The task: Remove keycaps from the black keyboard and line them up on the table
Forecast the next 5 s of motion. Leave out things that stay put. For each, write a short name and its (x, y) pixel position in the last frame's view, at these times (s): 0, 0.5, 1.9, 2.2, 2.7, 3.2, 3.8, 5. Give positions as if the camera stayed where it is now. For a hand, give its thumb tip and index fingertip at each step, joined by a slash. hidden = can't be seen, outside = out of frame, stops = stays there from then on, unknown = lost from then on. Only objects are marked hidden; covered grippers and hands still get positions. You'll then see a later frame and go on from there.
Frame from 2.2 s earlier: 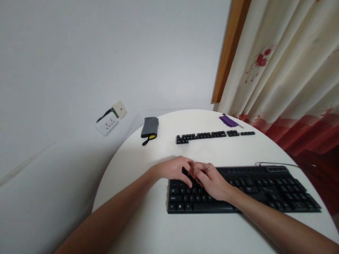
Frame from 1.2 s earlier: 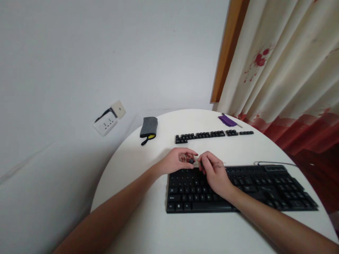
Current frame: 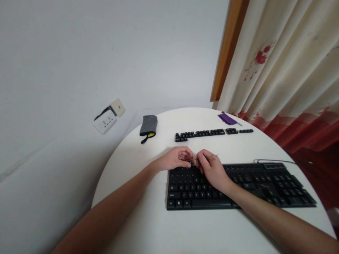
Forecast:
wire keycap puller: (203, 160) (205, 160) (209, 160) (204, 160) (202, 163) (206, 159) (196, 139) (193, 137)
black keycap: (191, 162) (191, 162) (192, 155) (193, 156) (193, 160) (195, 156) (190, 142) (189, 140)
left hand: (192, 168)/(192, 159) (193, 168)/(193, 162) (195, 158)/(195, 155) (194, 160)/(194, 151) (194, 163)/(194, 157) (175, 138)/(180, 148) (168, 132)/(174, 142) (169, 132)/(175, 143)
right hand: (198, 154)/(197, 163) (200, 152)/(199, 162) (206, 153)/(202, 156) (196, 161)/(195, 157) (197, 164)/(194, 161) (198, 159)/(198, 159) (192, 144)/(193, 145) (192, 142)/(193, 143)

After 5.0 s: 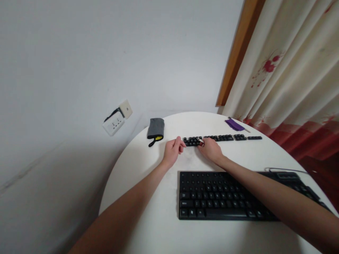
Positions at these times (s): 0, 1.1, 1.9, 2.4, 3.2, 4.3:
wire keycap puller: (202, 142) (231, 163) (218, 186) (219, 179) (229, 170) (222, 169)
left hand: (180, 136)/(185, 148) (181, 137)/(186, 147) (182, 137)/(186, 148) (182, 137)/(186, 149) (196, 146)/(199, 153) (210, 174)/(211, 167)
right hand: (200, 147)/(201, 148) (226, 153)/(220, 163) (206, 180)/(213, 192) (212, 174)/(214, 185) (224, 162)/(222, 171) (218, 166)/(216, 173)

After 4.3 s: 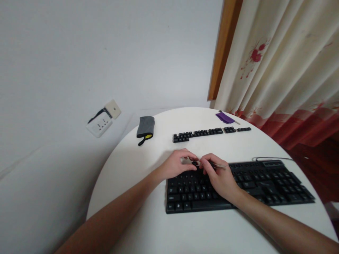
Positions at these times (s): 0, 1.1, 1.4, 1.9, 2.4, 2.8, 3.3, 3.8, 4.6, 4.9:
wire keycap puller: (207, 163) (205, 163) (205, 163) (207, 163) (211, 162) (211, 163) (209, 167) (208, 167) (201, 142) (201, 141)
black keycap: (194, 163) (194, 162) (194, 162) (195, 162) (193, 156) (195, 159) (195, 162) (196, 163) (195, 143) (194, 141)
left hand: (197, 169)/(197, 161) (195, 166)/(197, 160) (197, 167)/(198, 161) (197, 164)/(199, 162) (195, 159)/(196, 156) (196, 163)/(198, 158) (197, 169)/(196, 162) (197, 166)/(195, 162) (166, 134)/(173, 142) (166, 133)/(174, 142)
right hand: (203, 160)/(201, 167) (202, 159)/(200, 165) (203, 158)/(202, 165) (205, 157)/(205, 165) (207, 155)/(206, 164) (206, 159)/(198, 159) (199, 165)/(195, 163) (198, 166)/(198, 165) (197, 145)/(197, 143) (196, 144)/(198, 145)

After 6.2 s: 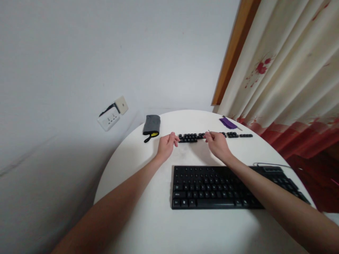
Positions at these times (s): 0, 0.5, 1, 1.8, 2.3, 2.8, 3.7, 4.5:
wire keycap puller: (208, 137) (232, 153) (220, 168) (217, 173) (217, 172) (217, 172) (220, 165) (216, 165)
left hand: (174, 132)/(180, 141) (174, 133)/(179, 142) (176, 134)/(180, 143) (176, 134)/(180, 143) (176, 135)/(180, 144) (176, 135)/(180, 144) (204, 160)/(208, 154) (204, 166)/(206, 160)
right hand: (206, 133)/(204, 140) (228, 144)/(222, 154) (209, 164)/(216, 174) (206, 170)/(213, 178) (210, 171)/(214, 178) (210, 170)/(215, 177) (215, 159)/(212, 164) (212, 160)/(209, 166)

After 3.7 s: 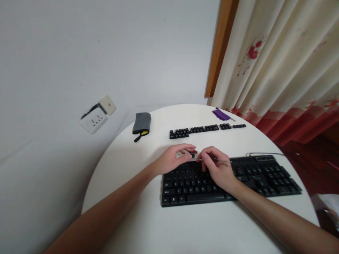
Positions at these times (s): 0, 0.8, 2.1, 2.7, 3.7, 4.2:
wire keycap puller: (209, 160) (205, 160) (210, 165) (208, 169) (205, 138) (198, 138)
black keycap: (193, 155) (192, 158) (194, 158) (195, 160) (198, 139) (193, 139)
left hand: (193, 156)/(197, 149) (193, 162)/(196, 156) (194, 161)/(194, 157) (193, 162)/(191, 158) (163, 130)/(166, 139) (163, 130)/(167, 139)
right hand: (203, 154)/(201, 159) (200, 155)/(199, 161) (205, 157)/(197, 158) (197, 164)/(192, 158) (199, 140)/(198, 139) (194, 140)/(195, 140)

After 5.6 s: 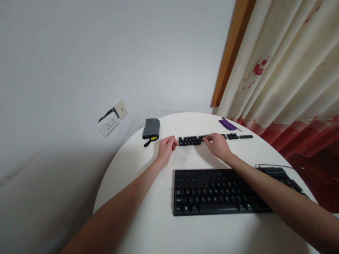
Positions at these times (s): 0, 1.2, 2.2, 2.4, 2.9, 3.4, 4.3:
wire keycap puller: (209, 139) (224, 172) (221, 172) (222, 168) (224, 165) (249, 150) (227, 154)
black keycap: hidden hidden hidden hidden (212, 165) (225, 147) (223, 153)
left hand: (175, 137)/(178, 146) (177, 139)/(179, 147) (178, 140)/(180, 148) (178, 140)/(180, 148) (203, 162)/(204, 154) (204, 167)/(207, 169) (206, 168)/(208, 170)
right hand: (204, 138)/(206, 143) (214, 169)/(221, 178) (214, 171)/(217, 177) (215, 171)/(217, 176) (218, 158)/(218, 166) (249, 139)/(239, 147) (222, 155)/(220, 156)

